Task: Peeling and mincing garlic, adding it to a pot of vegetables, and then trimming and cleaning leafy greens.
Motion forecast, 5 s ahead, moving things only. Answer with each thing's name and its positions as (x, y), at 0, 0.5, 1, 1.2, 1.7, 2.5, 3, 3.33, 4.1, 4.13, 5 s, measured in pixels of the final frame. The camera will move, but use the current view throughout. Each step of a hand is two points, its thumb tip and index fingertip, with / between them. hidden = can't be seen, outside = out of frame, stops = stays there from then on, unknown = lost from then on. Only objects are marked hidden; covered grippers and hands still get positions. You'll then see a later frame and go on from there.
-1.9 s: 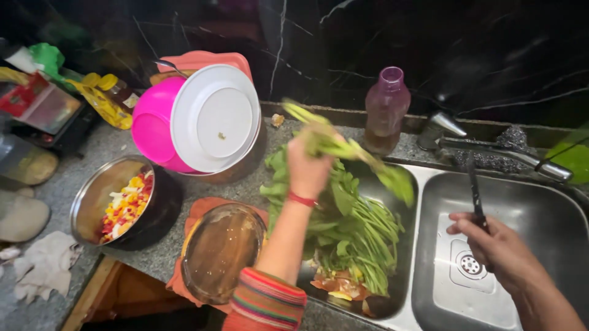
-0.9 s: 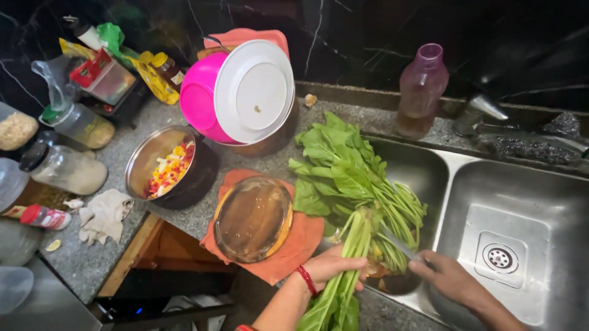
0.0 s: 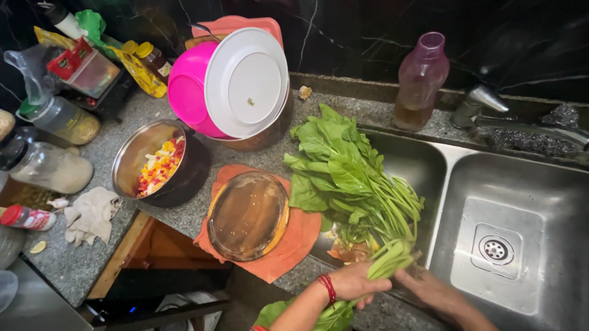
black-handled kitchen knife: hidden hidden hidden (388, 278) (567, 281) outside (493, 242) (544, 268) hidden hidden (553, 277)
bunch of leafy greens: (348, 292) (331, 293) (326, 298) (311, 298) (409, 245) (529, 262) stops
left hand: (386, 287)/(385, 283) (387, 282)/(372, 268) (381, 286)/(370, 274) (370, 292)/(359, 271) (544, 260)/(515, 237) (359, 187)/(357, 175) (376, 243)/(378, 239) (434, 261)/(437, 256) (364, 207)/(362, 198) (364, 212)/(362, 203) (512, 283)/(523, 267)
right hand: (399, 272)/(398, 266) (402, 269)/(399, 294) (398, 267)/(401, 297) (398, 272)/(406, 299) (554, 307)/(576, 298) outside (487, 259)/(498, 267) (527, 275)/(529, 281) (440, 264)/(440, 260) (460, 258)/(460, 255) (534, 283)/(528, 279)

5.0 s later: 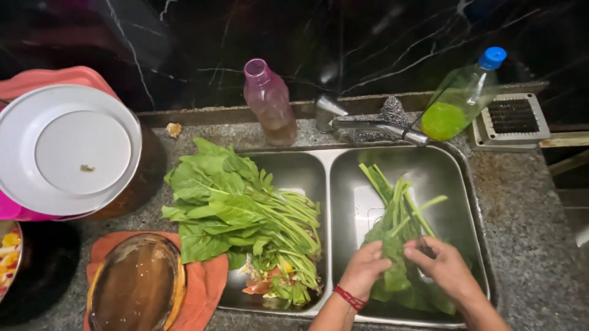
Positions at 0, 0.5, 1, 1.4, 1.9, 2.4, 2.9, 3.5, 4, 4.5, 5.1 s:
black-handled kitchen knife: (421, 243) (377, 241) hidden hidden hidden hidden hidden (324, 254) (335, 255) (318, 246) hidden
single green leaf with stem: (398, 250) (376, 259) (302, 275) (277, 282) (252, 286) (267, 282) hidden hidden hidden hidden hidden
left hand: (391, 264)/(397, 245) (361, 274)/(362, 248) (293, 267)/(287, 259) (273, 274)/(266, 268) (241, 281)/(236, 274) (268, 276)/(264, 268) (266, 261)/(267, 252) (257, 266)/(259, 252) (287, 267)/(290, 266) (270, 263)/(270, 264) (274, 233)/(281, 226)
right hand: (409, 254)/(406, 251) (379, 275)/(382, 263) (326, 280)/(321, 270) (298, 285)/(298, 277) (323, 246)/(328, 238) (320, 284)/(319, 263) (419, 236)/(433, 229) (321, 265)/(320, 260) (328, 265)/(327, 255) (313, 250)/(315, 258) (304, 217)/(306, 200)

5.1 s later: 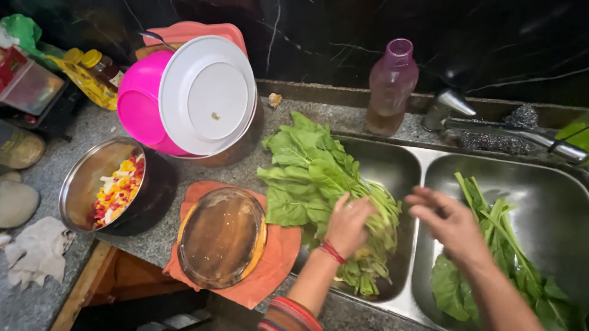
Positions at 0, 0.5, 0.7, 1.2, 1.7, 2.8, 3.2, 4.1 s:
black-handled kitchen knife: hidden hidden hidden hidden (359, 240) (337, 242) (337, 246) hidden
bunch of leafy greens: (348, 202) (249, 201) (269, 197) (286, 202) (265, 212) (324, 299) (333, 306) (311, 312)
left hand: (363, 219)/(373, 214) (231, 181)/(238, 163) (232, 169)/(235, 160) (227, 178)/(234, 173) (211, 189)/(225, 183) (349, 290)/(347, 279) (353, 294)/(359, 284) (340, 290)/(338, 292)
right hand: (413, 209)/(412, 193) (450, 217)/(439, 211) (396, 241)/(391, 229) (336, 267)/(348, 236) (352, 258)/(352, 258) (351, 269)/(350, 259) (352, 269)/(367, 280) (341, 272)/(371, 293)

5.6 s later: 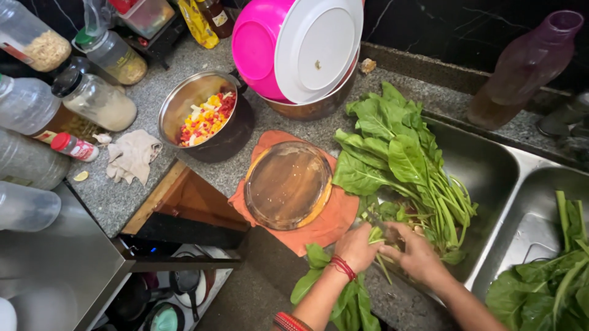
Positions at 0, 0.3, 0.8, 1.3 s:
black-handled kitchen knife: (387, 231) (399, 216) (414, 207) hidden
left hand: (379, 243)/(368, 237) (379, 244)/(371, 240) (380, 241)/(377, 233) (385, 232)/(383, 235)
right hand: (381, 248)/(385, 223) (403, 234)/(400, 234) (411, 227)/(415, 221) (411, 228)/(407, 234)

